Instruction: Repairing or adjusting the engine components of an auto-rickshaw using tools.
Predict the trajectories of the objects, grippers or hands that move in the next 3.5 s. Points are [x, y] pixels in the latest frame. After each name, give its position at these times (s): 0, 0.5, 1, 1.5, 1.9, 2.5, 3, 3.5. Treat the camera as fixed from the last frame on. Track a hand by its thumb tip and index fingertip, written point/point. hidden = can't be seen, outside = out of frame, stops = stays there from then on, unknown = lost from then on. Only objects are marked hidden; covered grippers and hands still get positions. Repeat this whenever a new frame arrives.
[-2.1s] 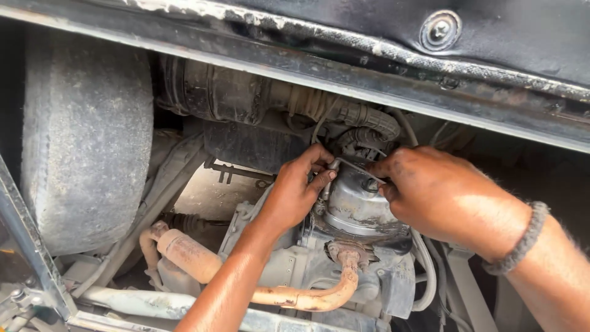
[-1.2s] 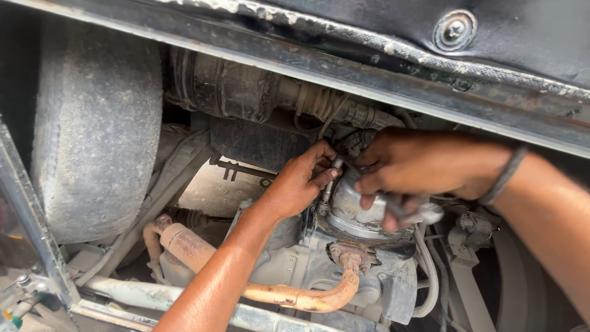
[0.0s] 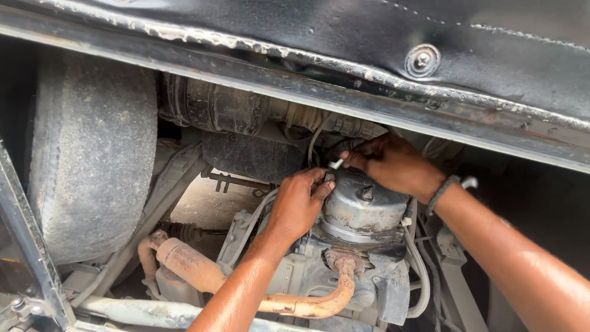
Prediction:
silver offset ring spanner: [398, 170] [388, 198] [398, 184] [381, 162] [364, 176] [370, 171] stops
left hand: [334, 183]/[330, 174] [329, 183]/[323, 171] [326, 191]/[323, 180] [323, 199]/[319, 186] [328, 198]/[322, 193] [332, 200]/[322, 197] [331, 199]/[323, 195] [328, 191]/[321, 191]
right hand: [343, 150]/[352, 158] [348, 178]/[349, 176] [337, 177]/[344, 164] [325, 149]/[340, 153] [322, 176]/[327, 172] [324, 179]/[333, 173] [324, 182]/[334, 171] [329, 179]/[330, 172]

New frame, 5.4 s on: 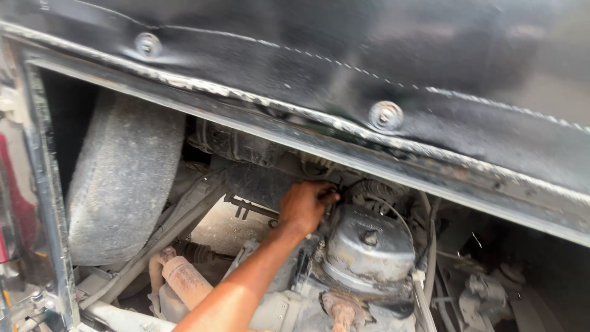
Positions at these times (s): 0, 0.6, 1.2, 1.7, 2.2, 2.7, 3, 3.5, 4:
silver offset ring spanner: hidden hidden [450, 249] [400, 220] [402, 218] [403, 220] [398, 214] [401, 208] [401, 207]
left hand: [338, 196]/[334, 188] [341, 205]/[340, 200] [348, 203]/[345, 198] [345, 203]/[341, 191] [344, 205]/[344, 196] [340, 209]/[344, 198] [335, 208]/[342, 194] [341, 205]/[339, 195] [345, 200]/[338, 195]

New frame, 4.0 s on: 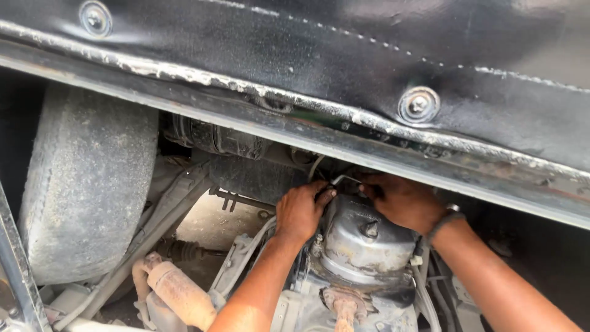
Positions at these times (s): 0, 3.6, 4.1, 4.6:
silver offset ring spanner: [395, 194] hidden hidden outside
left hand: [335, 189]/[327, 184] [335, 178]/[319, 174] [330, 173]/[317, 168] [331, 183]/[323, 175]

